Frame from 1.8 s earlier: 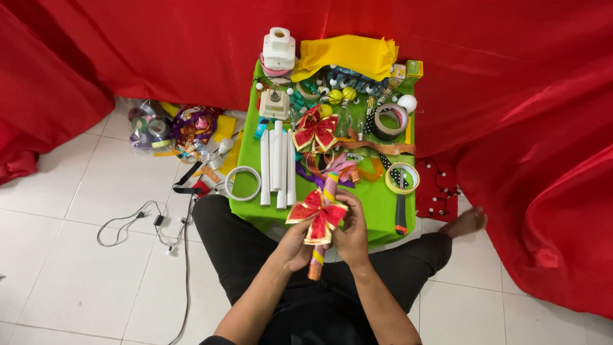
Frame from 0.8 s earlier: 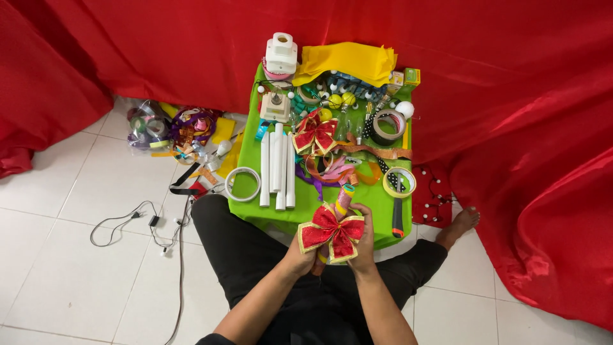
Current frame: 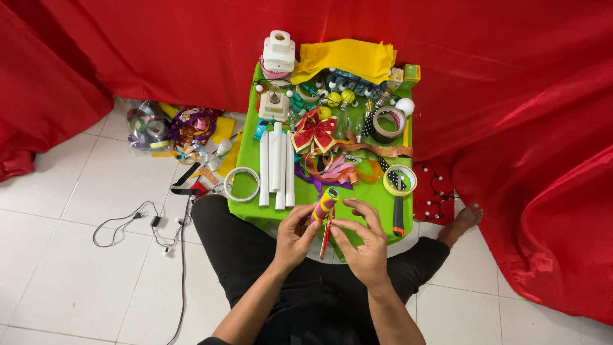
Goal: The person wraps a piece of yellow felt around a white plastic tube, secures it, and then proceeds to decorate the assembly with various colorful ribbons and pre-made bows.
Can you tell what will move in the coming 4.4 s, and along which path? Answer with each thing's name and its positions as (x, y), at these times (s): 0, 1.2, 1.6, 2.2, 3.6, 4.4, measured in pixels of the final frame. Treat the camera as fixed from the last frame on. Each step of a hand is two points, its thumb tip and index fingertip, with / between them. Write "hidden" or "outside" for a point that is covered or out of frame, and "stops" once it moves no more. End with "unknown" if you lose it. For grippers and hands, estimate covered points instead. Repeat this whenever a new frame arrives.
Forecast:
ribbon-wrapped tube with red bow: (324, 218) (291, 209) (296, 209) (296, 209) (280, 209) (279, 208)
left hand: (321, 222)/(320, 203) (288, 213)/(285, 196) (294, 214)/(291, 196) (294, 213)/(291, 196) (280, 214)/(274, 200) (279, 212)/(274, 198)
right hand: (330, 228)/(329, 223) (413, 195)/(418, 196) (412, 203)/(409, 196) (418, 212)/(409, 207) (333, 219)/(340, 194) (352, 120)/(350, 116)

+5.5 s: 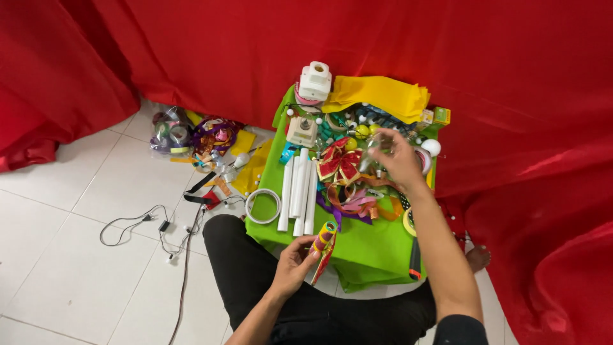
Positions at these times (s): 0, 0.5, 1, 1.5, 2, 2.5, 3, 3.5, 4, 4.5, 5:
ribbon-wrapped tube with red bow: (323, 247) (332, 251) (338, 258) (336, 257) (333, 255) (332, 255) (333, 255) (332, 255) (332, 254) (334, 254) (322, 247)
clear candle-shaped light bulb: (373, 152) (375, 238) (394, 250) (389, 242) (385, 237) (383, 240) (383, 242) (383, 242) (381, 241) (381, 241) (328, 194)
left hand: (320, 254)/(320, 238) (328, 261)/(329, 243) (334, 266)/(334, 249) (333, 266)/(333, 249) (329, 263)/(330, 246) (329, 263)/(330, 247) (329, 263)/(330, 247) (328, 264)/(329, 246) (329, 263)/(329, 246) (330, 263)/(329, 247) (323, 243)/(323, 233)
right hand: (370, 155)/(375, 131) (370, 233)/(365, 209) (362, 237)/(370, 211) (372, 235)/(387, 216) (372, 227)/(388, 222) (367, 229)/(387, 221) (373, 228)/(386, 224) (363, 231)/(376, 214) (368, 233)/(376, 218) (371, 231)/(379, 215) (386, 219)/(365, 208)

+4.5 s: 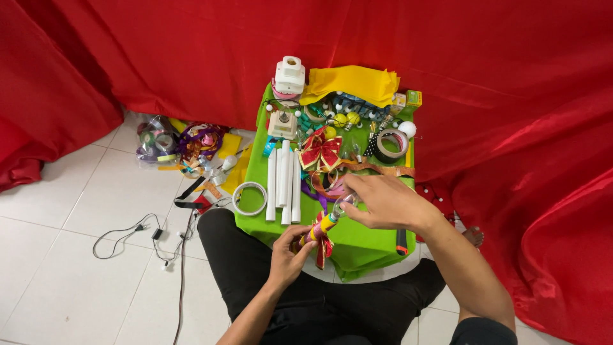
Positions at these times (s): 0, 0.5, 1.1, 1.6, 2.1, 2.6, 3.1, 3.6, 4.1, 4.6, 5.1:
ribbon-wrapped tube with red bow: (319, 236) (306, 232) (324, 230) (317, 238) (319, 237) (319, 238) (330, 233) (325, 232) (337, 199) (388, 98) (384, 100)
clear candle-shaped light bulb: (346, 202) (302, 171) (309, 168) (287, 180) (285, 183) (283, 185) (306, 180) (308, 177) (322, 148) (420, 45) (413, 52)
left hand: (316, 245)/(314, 229) (307, 226)/(307, 217) (313, 216)/(316, 204) (291, 198)/(297, 189) (290, 202)/(298, 197) (289, 206)/(294, 200) (305, 215)/(310, 198) (314, 217)/(316, 203) (311, 191)/(317, 179) (335, 225)/(339, 220) (335, 226)/(338, 222)
right hand: (347, 206)/(354, 191) (363, 195)/(344, 189) (329, 257)/(323, 243) (329, 265)/(322, 253) (331, 264)/(322, 253) (333, 264)/(324, 252) (337, 261)/(331, 248) (328, 265)/(324, 248) (337, 227)/(339, 221) (375, 125)/(378, 126) (373, 124)/(379, 132)

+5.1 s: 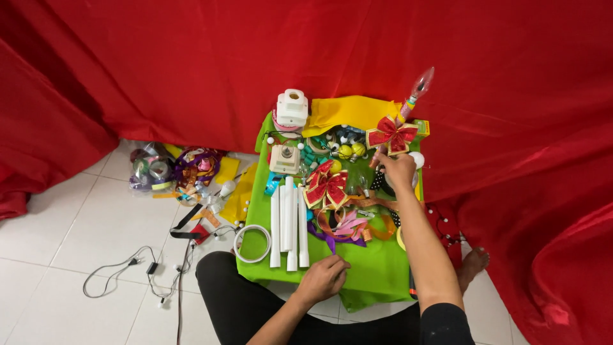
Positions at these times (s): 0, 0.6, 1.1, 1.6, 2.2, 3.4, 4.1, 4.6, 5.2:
ribbon-wrapped tube with red bow: (392, 135) (380, 140) (377, 139) stops
clear candle-shaped light bulb: (422, 83) (407, 93) (398, 91) (393, 89) stops
yellow felt piece: (353, 110) (353, 110) (353, 110) (353, 110) (353, 110) (358, 105) (366, 66) (411, 190) (339, 271)
left hand: (342, 272)/(345, 266) (341, 270)/(344, 264) (342, 269)/(346, 264) (344, 270)/(347, 265) (342, 270)/(345, 265) (344, 272)/(346, 267) (343, 271)/(346, 267) (333, 270)/(340, 266) (301, 269)/(316, 269)
right hand: (379, 154)/(384, 161) (367, 160)/(373, 164) (368, 161)/(372, 164) (369, 164)/(372, 165) (389, 159)/(399, 145) (324, 121)/(322, 101) (407, 78)/(408, 44) (429, 205)/(448, 197) (307, 336)/(304, 309)

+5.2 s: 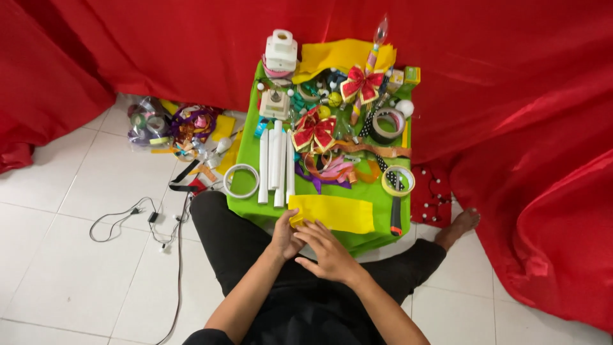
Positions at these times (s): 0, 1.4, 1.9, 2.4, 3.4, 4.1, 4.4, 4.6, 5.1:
yellow felt piece: (331, 213) (334, 230) (328, 215) (329, 209) (332, 207) stops
white plastic tube: (276, 154) (276, 154) (276, 154) (276, 154) (276, 154) (263, 145) (272, 152) (300, 174) (269, 167)
left hand: (294, 207)/(309, 210) (287, 226)/(316, 206) (287, 199)/(283, 195) (276, 198)/(276, 199) (283, 181)/(272, 173) (252, 170)/(250, 167) (251, 180)/(244, 171) (275, 203)/(266, 193) (266, 196)/(259, 196)
right hand: (297, 259)/(294, 235) (343, 251)/(340, 221) (369, 225)/(364, 196) (380, 207)/(389, 198) (360, 217)/(352, 211) (367, 216)/(364, 209) (358, 219)/(355, 212) (347, 222)/(349, 204) (310, 220)/(305, 205)

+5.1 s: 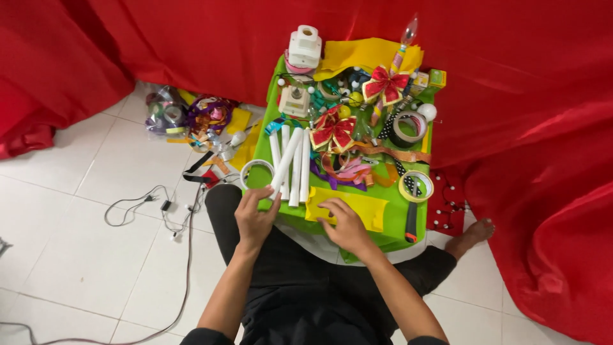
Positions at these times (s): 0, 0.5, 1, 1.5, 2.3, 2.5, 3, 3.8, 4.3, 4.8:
yellow felt piece: (346, 209) (346, 209) (346, 209) (346, 209) (346, 209) (346, 209) (360, 211) stops
white plastic tube: (285, 164) (296, 165) (300, 164) (320, 165) (366, 194) (370, 186) (369, 201) (354, 212) stops
left hand: (279, 193)/(273, 192) (297, 195)/(290, 188) (292, 196)/(292, 190) (296, 202)/(297, 195) (348, 219)/(351, 202) (354, 210)/(355, 196) (348, 212)/(354, 200) (341, 222)/(354, 215) (337, 237)/(344, 231) (334, 237)/(341, 229)
right hand: (321, 220)/(317, 205) (306, 207)/(302, 202) (305, 201)/(300, 197) (340, 192)/(332, 177) (349, 233)/(354, 222) (350, 236)/(357, 222) (383, 229)/(388, 224) (376, 227)/(374, 217) (374, 222)/(374, 211) (383, 219)/(387, 210)

